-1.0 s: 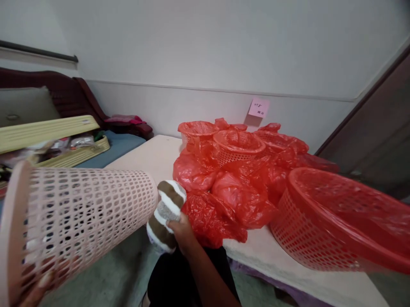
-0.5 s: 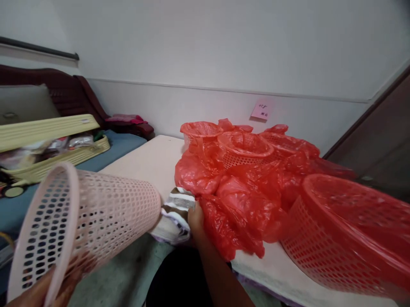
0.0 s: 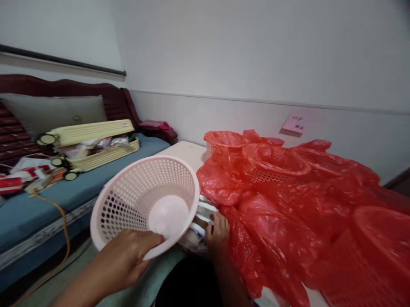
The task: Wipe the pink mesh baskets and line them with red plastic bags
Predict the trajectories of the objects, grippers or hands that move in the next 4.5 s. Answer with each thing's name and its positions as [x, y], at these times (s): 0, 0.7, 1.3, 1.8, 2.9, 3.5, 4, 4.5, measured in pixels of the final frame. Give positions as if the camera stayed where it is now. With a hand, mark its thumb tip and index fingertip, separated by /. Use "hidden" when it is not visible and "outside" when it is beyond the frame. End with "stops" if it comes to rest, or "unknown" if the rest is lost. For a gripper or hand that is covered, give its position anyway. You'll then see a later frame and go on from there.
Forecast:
pink mesh basket: [149, 203] [166, 195] [164, 195] [164, 193] [162, 190] stops
brown and white striped cloth: [199, 223] [199, 228] [204, 224] [205, 228] [199, 281] stops
red plastic bag: [258, 254] [258, 254] [258, 254] [258, 254] [249, 280] [258, 258] [230, 257] [233, 303]
left hand: [155, 247]/[164, 250] [178, 218]/[175, 217] [178, 213]/[178, 210] [181, 208]/[181, 207] [186, 202]/[183, 197] [202, 225]/[203, 211] [182, 249]/[189, 241] [200, 298]/[203, 274]
right hand: [210, 223]/[210, 212] [205, 233]/[201, 229] [206, 235]/[202, 229] [211, 240]/[207, 232] [275, 240]/[262, 236] [276, 219]/[270, 205] [224, 306]/[214, 288] outside/[239, 269]

